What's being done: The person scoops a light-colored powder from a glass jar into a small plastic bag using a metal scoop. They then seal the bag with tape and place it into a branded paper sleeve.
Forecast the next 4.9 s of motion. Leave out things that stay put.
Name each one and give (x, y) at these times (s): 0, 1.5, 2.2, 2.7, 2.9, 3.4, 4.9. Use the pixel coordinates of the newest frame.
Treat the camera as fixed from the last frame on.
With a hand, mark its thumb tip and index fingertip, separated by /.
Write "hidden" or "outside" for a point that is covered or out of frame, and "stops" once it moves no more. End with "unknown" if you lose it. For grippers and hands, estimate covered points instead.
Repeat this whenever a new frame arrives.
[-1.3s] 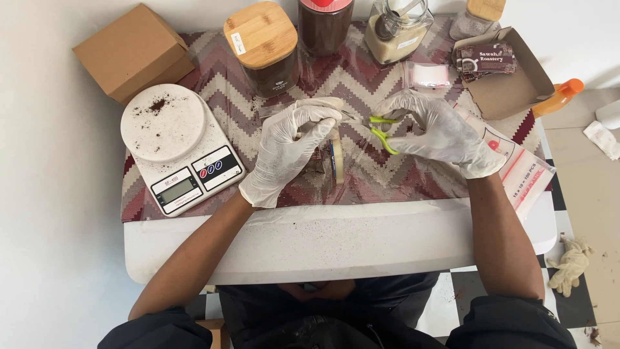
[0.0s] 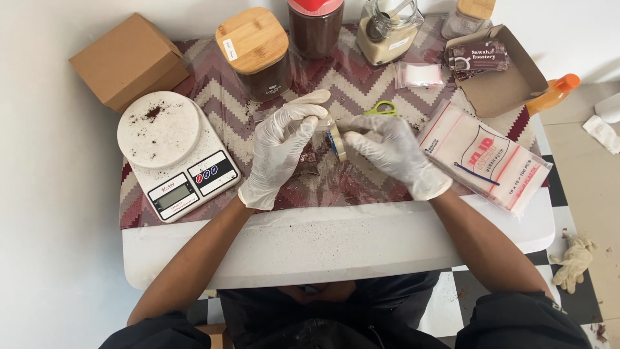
roll of clear tape: (335, 139) (350, 107) (356, 107) stops
small plastic bag of light powder: hidden (275, 136) (304, 135) (326, 134) (330, 133) (331, 148) (332, 153)
left hand: (323, 117)/(327, 112) (256, 87)/(257, 82) (245, 85)/(241, 77) (275, 100)/(276, 94) (293, 110)/(296, 103) (321, 128)/(321, 124) (328, 145)/(332, 138)
right hand: (339, 135)/(337, 126) (312, 139)/(309, 117) (293, 133)/(278, 118) (332, 129)/(327, 122) (336, 134)/(337, 133) (327, 147)/(325, 135) (325, 158)/(325, 148)

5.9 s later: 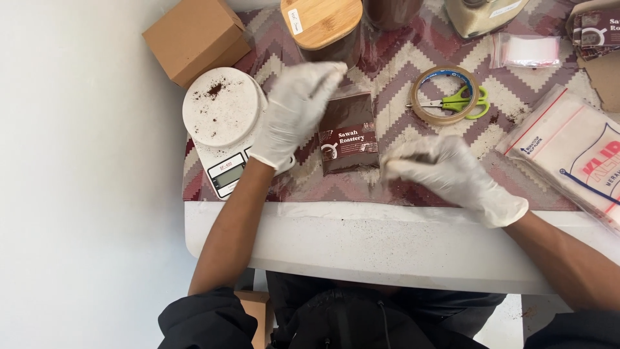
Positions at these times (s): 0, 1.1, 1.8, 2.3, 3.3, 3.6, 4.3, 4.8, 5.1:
small plastic bag of light powder: (390, 169) (413, 134) (419, 135) (419, 137) (414, 145) (414, 146) (415, 147) (416, 153) (415, 154)
Sawah Roastery coffee pouch: (348, 133) (365, 141) (395, 159) (395, 158) (389, 163) stops
left hand: (340, 74)/(345, 70) (363, 93)/(369, 93) (397, 118)/(404, 115) (400, 122)/(408, 112) (416, 138)/(410, 95) (422, 137)/(410, 101) (420, 141)/(412, 101) (419, 146)/(419, 107) (418, 141)/(418, 107)
right hand: (386, 170)/(385, 169) (407, 129)/(413, 119) (428, 136)/(425, 129) (417, 144)/(439, 127) (415, 142)/(437, 117) (417, 144)/(439, 117) (423, 140)/(432, 128) (414, 151)/(431, 130) (415, 147)/(429, 128)

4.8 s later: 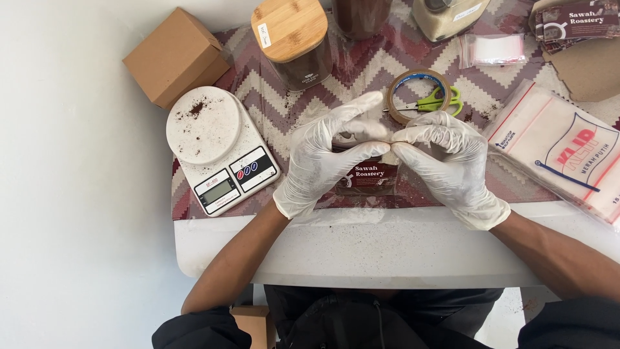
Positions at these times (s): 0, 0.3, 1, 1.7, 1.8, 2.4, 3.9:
small plastic bag of light powder: (390, 154) (390, 155) (403, 110) (399, 146) (396, 149) (392, 149) (390, 136)
Sawah Roastery coffee pouch: (367, 167) (367, 167) (371, 139) (370, 167) (370, 169) (367, 170) (364, 170)
left hand: (391, 147)/(386, 110) (389, 143)/(385, 111) (368, 121)/(372, 106) (388, 143)/(385, 121) (386, 143)/(383, 121) (385, 143)/(378, 116) (375, 130)/(364, 110)
right hand: (390, 153)/(404, 131) (390, 149)/(402, 129) (409, 110)/(413, 88) (390, 135)/(396, 127) (391, 141)/(397, 130) (391, 138)/(396, 130) (371, 159)/(374, 136)

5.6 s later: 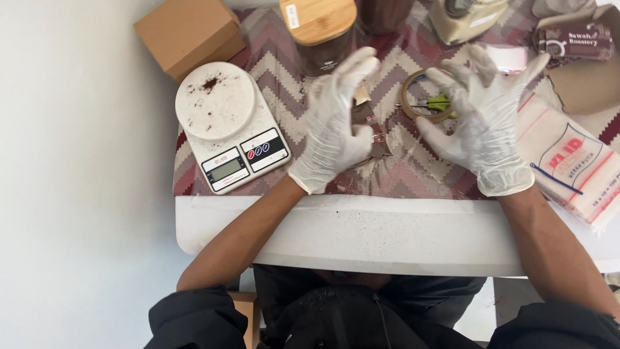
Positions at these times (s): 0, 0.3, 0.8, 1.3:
left hand: (355, 121)/(373, 60) (422, 225)/(476, 163) unknown
right hand: (417, 115)/(426, 74) (413, 125)/(433, 72) (432, 106)/(443, 63) (431, 107)/(445, 61)

